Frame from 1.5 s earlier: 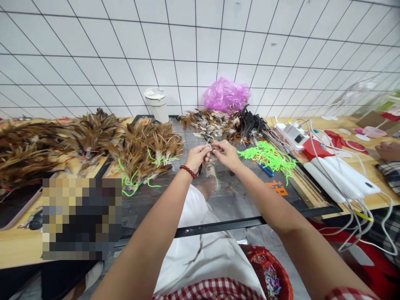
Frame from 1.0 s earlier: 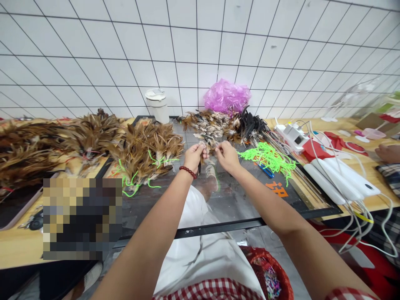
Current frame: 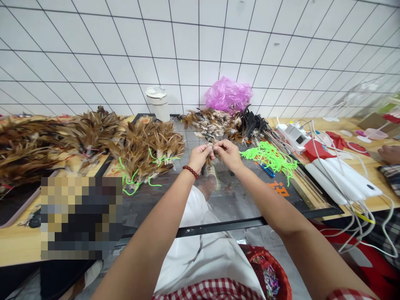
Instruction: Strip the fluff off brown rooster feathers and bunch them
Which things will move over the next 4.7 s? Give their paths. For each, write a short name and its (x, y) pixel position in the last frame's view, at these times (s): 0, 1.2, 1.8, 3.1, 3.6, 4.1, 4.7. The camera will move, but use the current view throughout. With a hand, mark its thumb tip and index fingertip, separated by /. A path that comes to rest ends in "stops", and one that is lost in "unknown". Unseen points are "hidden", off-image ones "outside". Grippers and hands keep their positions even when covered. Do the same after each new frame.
left hand: (215, 146)/(213, 152) (201, 139)/(202, 144) (214, 146)/(213, 151) (206, 141)/(207, 146) (211, 148)/(212, 152) stops
right hand: (216, 147)/(215, 148) (215, 156)/(216, 154) (218, 149)/(213, 149) (221, 149)/(219, 148) (223, 146)/(219, 140) (217, 145)/(218, 147) (218, 143)/(219, 144)

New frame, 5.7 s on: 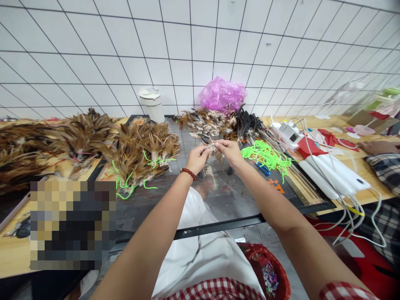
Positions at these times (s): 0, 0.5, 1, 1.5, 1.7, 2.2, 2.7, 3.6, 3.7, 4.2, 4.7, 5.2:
small bunch of brown rooster feathers: (211, 152) (207, 150) (210, 152) (209, 152) (208, 153) (209, 155) (203, 152) (206, 155) (206, 156) (206, 158) stops
left hand: (210, 150)/(211, 155) (201, 144)/(204, 146) (207, 147)/(209, 151) (209, 146)/(209, 151) (209, 146)/(208, 152) (214, 149)/(211, 156) (199, 139)/(200, 145) (212, 145)/(208, 153) (212, 145)/(208, 153) (208, 144)/(206, 151) (214, 149)/(211, 153) (214, 152)/(211, 156)
right hand: (214, 144)/(213, 143) (216, 147)/(212, 147) (213, 147)/(210, 147) (211, 147)/(210, 147) (212, 146)/(211, 148) (214, 147)/(213, 149) (214, 151)/(212, 153) (208, 149)/(208, 147) (208, 150)/(207, 148) (210, 153)/(206, 148) (210, 146)/(206, 146) (210, 150)/(208, 150)

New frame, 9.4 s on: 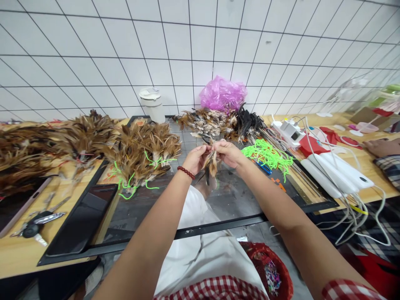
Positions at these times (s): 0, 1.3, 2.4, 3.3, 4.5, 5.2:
right hand: (214, 146)/(214, 149) (210, 146)/(212, 148) (211, 145)/(212, 150) (211, 145)/(211, 150) (271, 128)/(270, 126) unknown

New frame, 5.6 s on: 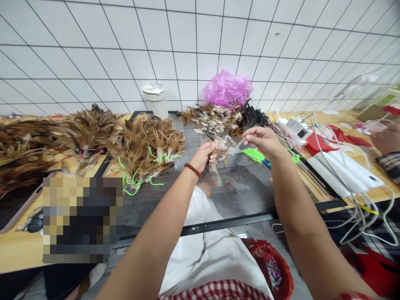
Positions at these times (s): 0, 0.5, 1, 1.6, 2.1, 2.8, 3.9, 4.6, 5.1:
left hand: (219, 143)/(216, 149) (219, 143)/(217, 150) (229, 156)/(228, 162) (224, 146)/(223, 152) (222, 153)/(222, 157) unknown
right hand: (246, 137)/(243, 135) (233, 149)/(230, 151) (227, 146)/(226, 151) (225, 151)/(225, 154) (222, 150)/(225, 153) (221, 147)/(222, 149) stops

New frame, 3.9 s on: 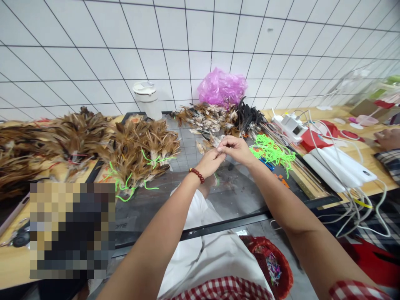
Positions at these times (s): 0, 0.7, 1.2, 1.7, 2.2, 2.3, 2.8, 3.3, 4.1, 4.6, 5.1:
left hand: (225, 155)/(223, 159) (218, 151)/(218, 158) (219, 147)/(218, 149) (215, 147)/(216, 150) (215, 148)/(219, 147) (213, 147)/(217, 146) (211, 144)/(211, 142) (211, 144)/(210, 145) (216, 147)/(214, 146) stops
right hand: (218, 149)/(220, 150) (219, 148)/(220, 150) (219, 148)/(219, 147) (219, 149)/(218, 149) (216, 149)/(218, 144) (215, 150)/(217, 143) (214, 146)/(211, 146) (219, 143)/(221, 145) stops

